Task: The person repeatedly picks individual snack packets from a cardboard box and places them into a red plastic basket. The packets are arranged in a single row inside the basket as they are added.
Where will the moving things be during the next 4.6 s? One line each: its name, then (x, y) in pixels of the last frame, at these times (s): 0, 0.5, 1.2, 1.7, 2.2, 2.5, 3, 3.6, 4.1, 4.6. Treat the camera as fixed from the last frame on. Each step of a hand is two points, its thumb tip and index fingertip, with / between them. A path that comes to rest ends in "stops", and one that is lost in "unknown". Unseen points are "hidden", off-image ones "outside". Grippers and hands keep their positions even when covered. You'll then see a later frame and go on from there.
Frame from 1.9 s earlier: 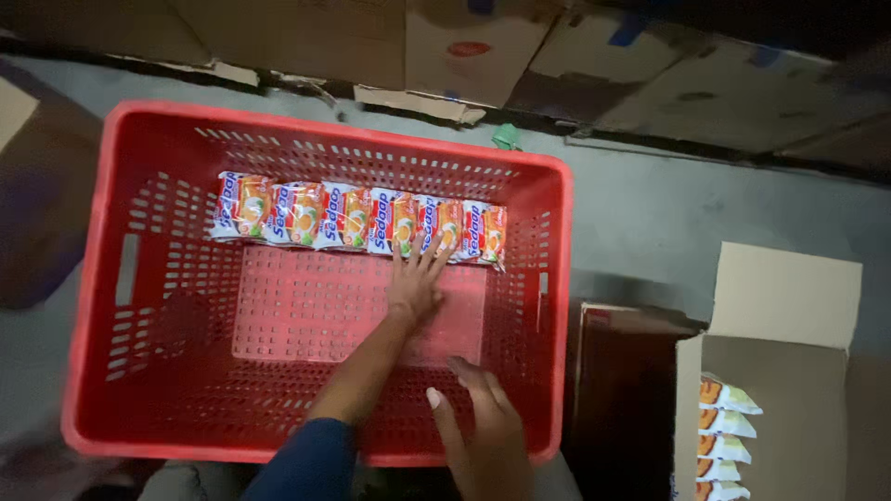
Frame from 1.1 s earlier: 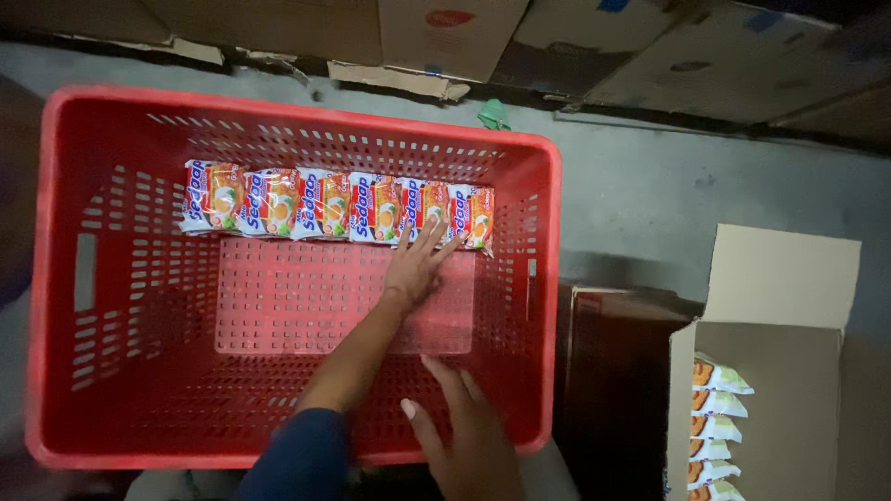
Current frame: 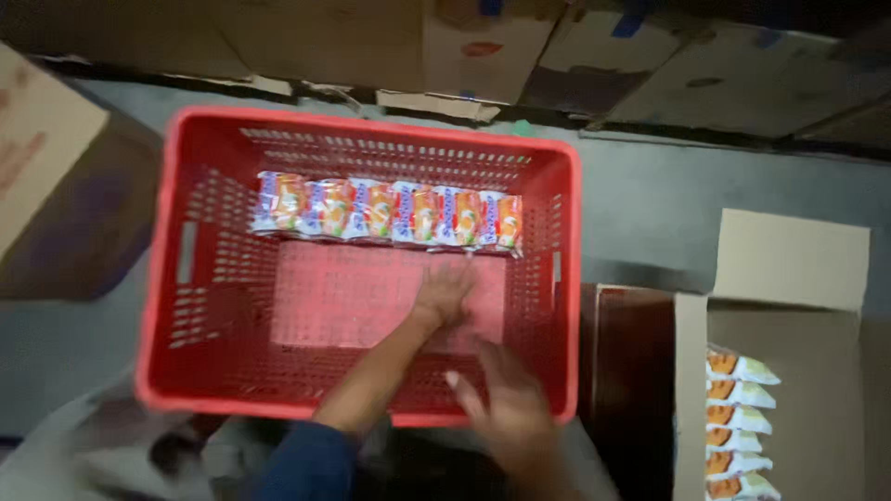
Sedaap noodle packet: (742, 369) (742, 369) (742, 369) (715, 360) (702, 328) (881, 373) (417, 353) (280, 303) (273, 201) (277, 191)
left hand: (464, 306)/(480, 270) (395, 387)/(394, 351) (482, 437)/(477, 401) (510, 424)/(491, 402) (500, 417)/(481, 396) (478, 435)/(483, 405) (336, 461)/(311, 388) (285, 356)/(262, 286) (301, 242)/(277, 206) (301, 210)/(268, 177)
right hand: (452, 378)/(468, 343) (449, 410)/(451, 392) outside (674, 377)/(679, 346) (727, 343)/(734, 339) outside (452, 346)/(453, 361) (290, 318)/(311, 306) (359, 348)/(362, 330) (372, 364)/(381, 343)

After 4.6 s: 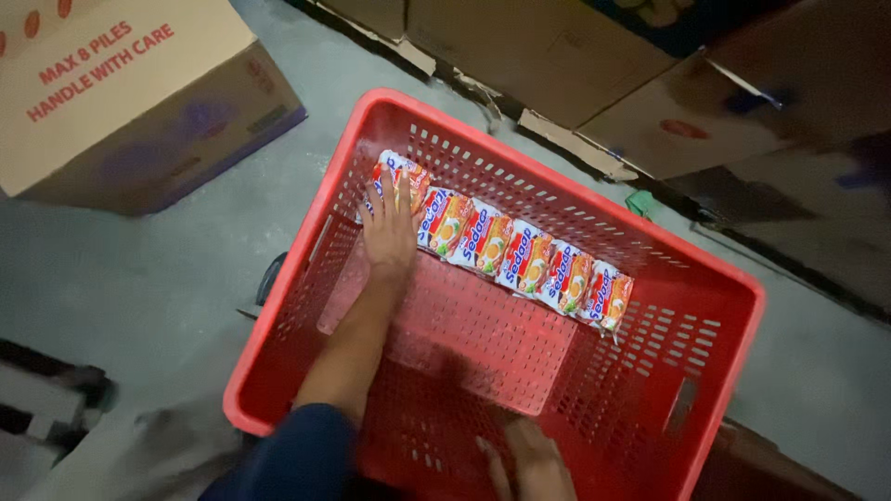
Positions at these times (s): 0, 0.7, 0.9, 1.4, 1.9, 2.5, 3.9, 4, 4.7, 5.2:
Sedaap noodle packet: hidden hidden hidden outside outside outside (524, 469) (511, 447) (444, 221) (438, 212)
left hand: (418, 217)/(403, 173) (418, 235)/(421, 190) (425, 244)/(421, 188) (528, 477)/(526, 415) outside/(574, 497) outside/(550, 473) outside/(527, 449) (495, 491)/(512, 426) (461, 258)/(454, 230) (470, 227)/(449, 199)
right hand: (484, 445)/(493, 420) (475, 461)/(489, 443) (468, 474)/(481, 453) outside outside outside (550, 438)/(538, 434) (532, 416)/(521, 419) (550, 415)/(556, 388) (538, 433)/(552, 392)

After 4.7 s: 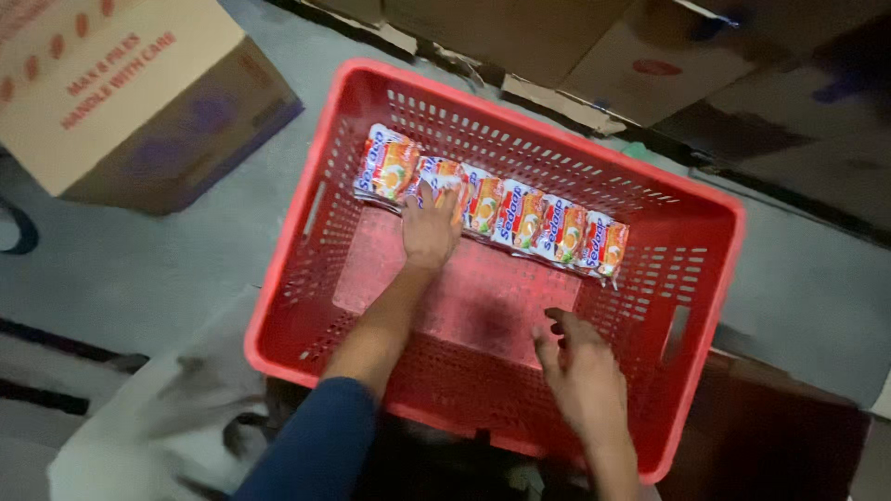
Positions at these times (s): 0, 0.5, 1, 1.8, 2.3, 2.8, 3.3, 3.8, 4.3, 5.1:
Sedaap noodle packet: hidden hidden hidden hidden outside (809, 472) (843, 495) outside (733, 463) (502, 317)
left hand: (457, 218)/(447, 193) (463, 189)/(441, 165) (450, 219)/(463, 189) (485, 395)/(479, 353) (592, 469)/(565, 429) (570, 437)/(555, 415) (586, 450)/(565, 424) (581, 493)/(583, 458) outside/(622, 445) (495, 363)/(489, 289)
right hand: (538, 334)/(544, 314) (530, 353)/(542, 318) (522, 363)/(533, 327) outside outside (787, 469)/(802, 452) (812, 488)/(834, 481) outside (843, 478)/(806, 487) (617, 339)/(600, 337)

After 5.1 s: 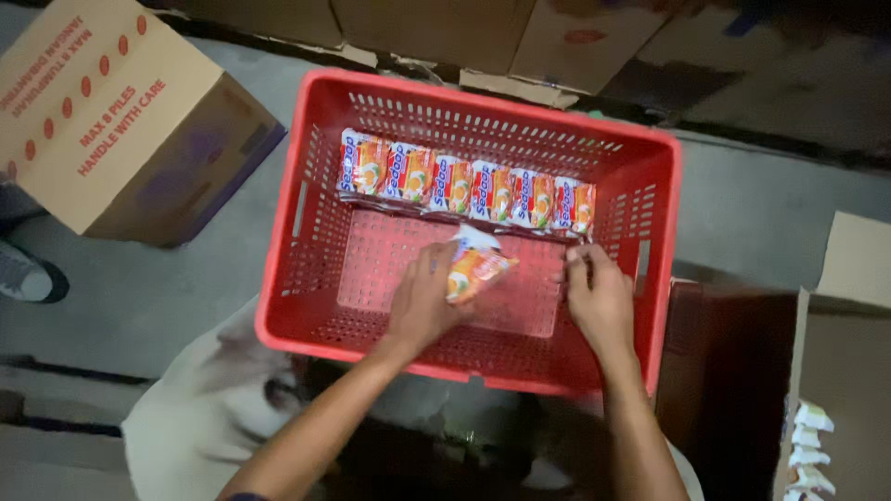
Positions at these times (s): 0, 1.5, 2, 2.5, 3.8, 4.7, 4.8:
Sedaap noodle packet: (476, 267) (452, 179) stops
Sedaap noodle packet: hidden hidden hidden hidden (740, 372) (772, 360) (779, 359)
left hand: (473, 306)/(457, 241) (473, 204)/(464, 170) (479, 222)/(473, 179) (518, 229)/(503, 186) (609, 375)/(605, 352) stops
right hand: (567, 258)/(556, 261) (531, 290)/(536, 272) (521, 297)/(527, 274) (572, 317)/(565, 286) (733, 360)/(732, 350) (805, 360)/(791, 354) (791, 370)/(788, 348)

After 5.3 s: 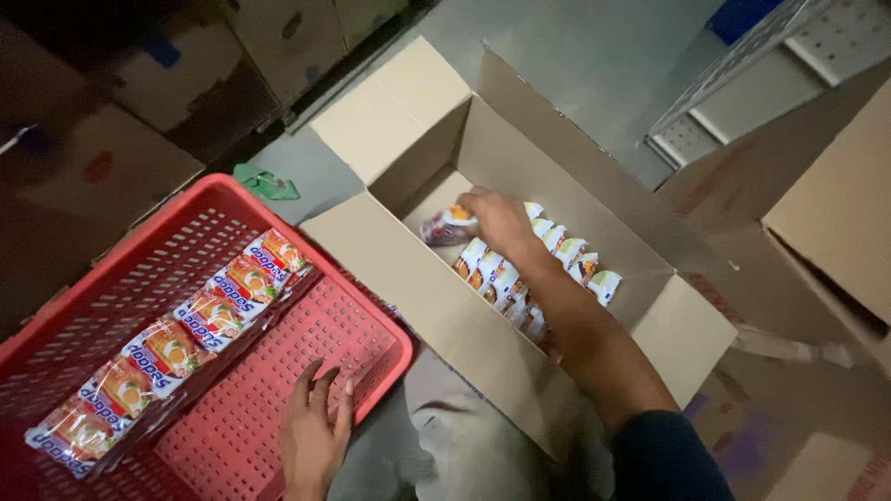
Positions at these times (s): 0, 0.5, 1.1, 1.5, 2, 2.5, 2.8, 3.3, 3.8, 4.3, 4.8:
Sedaap noodle packet: (450, 225) (446, 216) (375, 199) (283, 364) (260, 381) (220, 320) (214, 315) (210, 321) (202, 320) stops
left hand: (347, 387)/(339, 373) (343, 393)/(336, 376) (323, 426)/(313, 398) outside (251, 436)/(192, 437) (231, 332)/(193, 327) (206, 311)/(170, 315) (224, 333)/(176, 323) (218, 338)/(175, 325) (347, 387)/(334, 355) (369, 371)/(354, 359)
right hand: (455, 231)/(463, 211) (448, 228)/(438, 213) (354, 201)/(363, 172) (205, 391)/(217, 369) (209, 367)/(228, 370) (201, 364)/(217, 351) (208, 379)/(216, 359) (204, 389)/(201, 368) (230, 386)/(222, 364) (279, 482)/(261, 461) (492, 244)/(487, 229)

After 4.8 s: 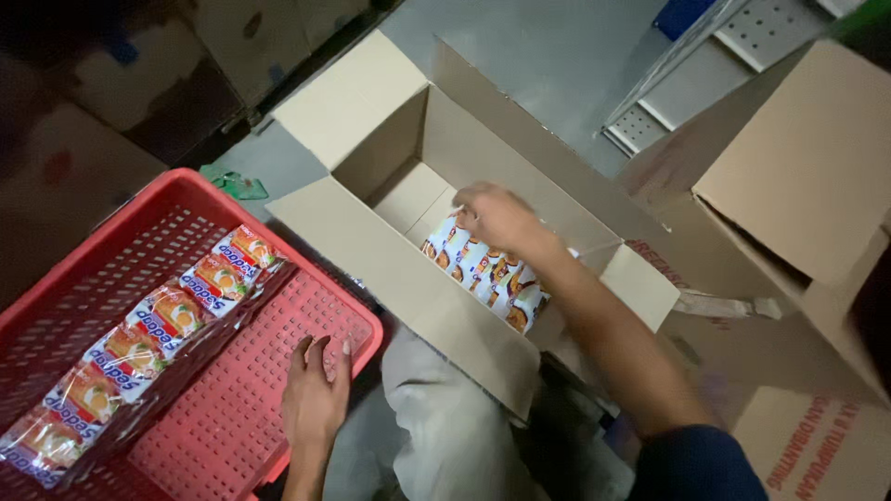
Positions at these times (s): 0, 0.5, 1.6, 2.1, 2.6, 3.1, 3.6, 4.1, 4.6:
Sedaap noodle packet: (445, 234) (436, 228) (270, 208) (195, 412) (193, 374) (192, 292) (195, 290) (198, 290) (205, 284)
left hand: (345, 347)/(330, 340) (348, 342)/(337, 335) (298, 426)/(276, 396) (250, 459)/(137, 439) (245, 390)/(185, 365) (230, 298)/(192, 292) (209, 273)/(165, 281) (224, 302)/(193, 278) (246, 324)/(212, 294)
right hand: (457, 221)/(453, 207) (410, 235)/(420, 219) (274, 179)/(330, 167) (160, 397)/(199, 379) (161, 349)/(180, 329) (209, 327)/(228, 317) (213, 334)/(230, 320) (203, 344)/(205, 324) (251, 347)/(246, 326)

